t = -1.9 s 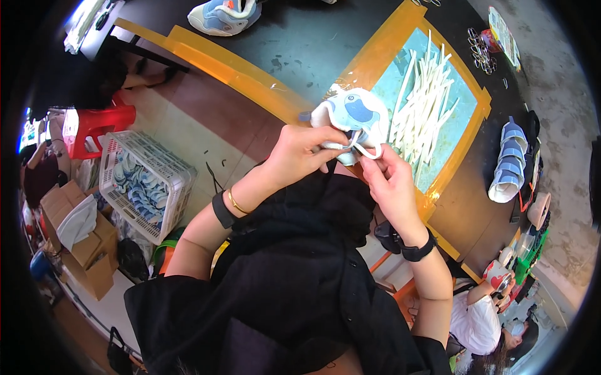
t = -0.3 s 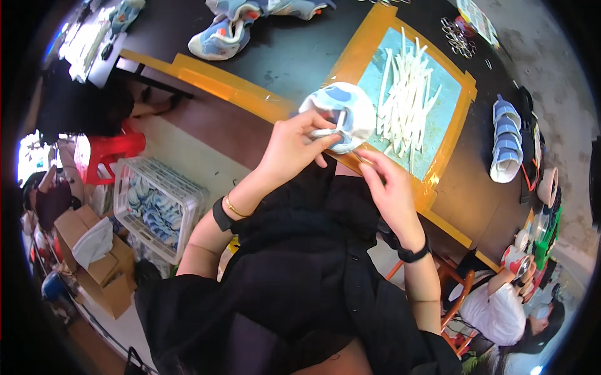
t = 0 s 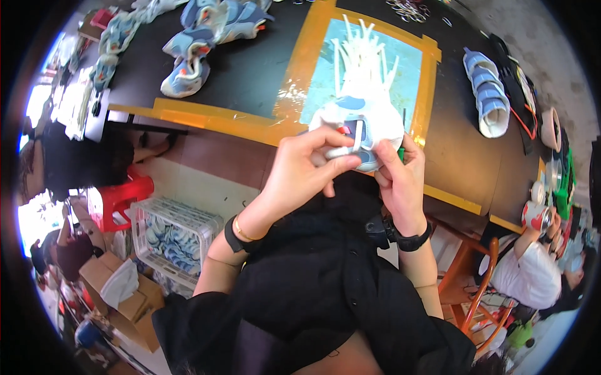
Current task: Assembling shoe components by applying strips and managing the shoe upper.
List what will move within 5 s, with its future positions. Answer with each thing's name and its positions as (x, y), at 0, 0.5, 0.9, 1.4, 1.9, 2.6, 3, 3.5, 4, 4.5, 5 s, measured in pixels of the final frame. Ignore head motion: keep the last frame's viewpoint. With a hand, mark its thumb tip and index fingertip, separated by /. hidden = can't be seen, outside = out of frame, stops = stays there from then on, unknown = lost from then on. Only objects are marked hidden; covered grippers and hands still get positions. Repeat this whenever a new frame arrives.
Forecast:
blue and white shoe upper: (361, 129) (370, 143) (364, 144) (367, 147) (360, 143) (384, 134) (406, 151) (422, 149) stops
white lace strip: (356, 141) (376, 149) (366, 150) (364, 148) (345, 144) (373, 139) (408, 153) (416, 152) stops
green-handled lacing tool: (401, 150) (411, 151) (406, 153) (405, 157) (403, 161) (428, 160) (428, 162) (429, 165) (427, 178) (423, 178) (420, 177)
left hand: (354, 154)/(347, 144) (349, 155)/(364, 146) (346, 152)/(356, 147) (352, 149)/(353, 151) (308, 128)/(315, 131) (361, 157)/(358, 143) (403, 158)/(401, 149) (414, 159)/(411, 157) (407, 174)/(417, 166) (404, 176)/(413, 166) (407, 174)/(411, 165)
right hand: (383, 143)/(381, 130) (396, 148)/(385, 134) (391, 152)/(380, 135) (385, 154)/(375, 142) (380, 155)/(368, 143) (414, 142)/(408, 134) (431, 167)/(411, 179) (444, 183)/(436, 165) (436, 183)/(426, 169) (435, 183)/(423, 170) (434, 181)/(420, 169)

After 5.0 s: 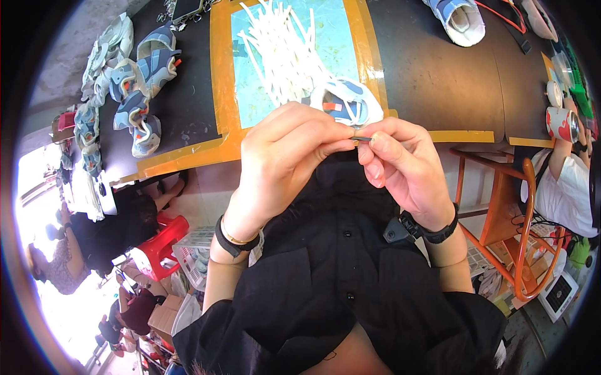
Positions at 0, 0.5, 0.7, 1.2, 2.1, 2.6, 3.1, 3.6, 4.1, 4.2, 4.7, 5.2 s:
green-handled lacing tool: (362, 139) (361, 142) (355, 135) (353, 141) (350, 145) (348, 145) (348, 147) (346, 148) (344, 150) (344, 150) (357, 124) (423, 139)
left hand: (344, 142)/(343, 129) (347, 146)/(342, 130) (341, 145)/(338, 129) (333, 143)/(332, 128) (334, 149)/(333, 135) (331, 148)/(331, 137) (331, 152)/(327, 138) (324, 155)/(328, 140) (321, 156)/(327, 137) (322, 156)/(328, 137) (343, 131)/(330, 112) (348, 127)/(352, 124)
right hand: (382, 136)/(357, 129) (382, 138)/(356, 135) (380, 138)/(353, 136) (367, 146)/(350, 136) (364, 147)/(347, 142) (360, 146)/(344, 141) (363, 146)/(344, 142) (365, 144)/(343, 144) (362, 140)/(344, 146) (364, 139)/(344, 148) (366, 125)/(347, 110) (445, 101)/(420, 101)

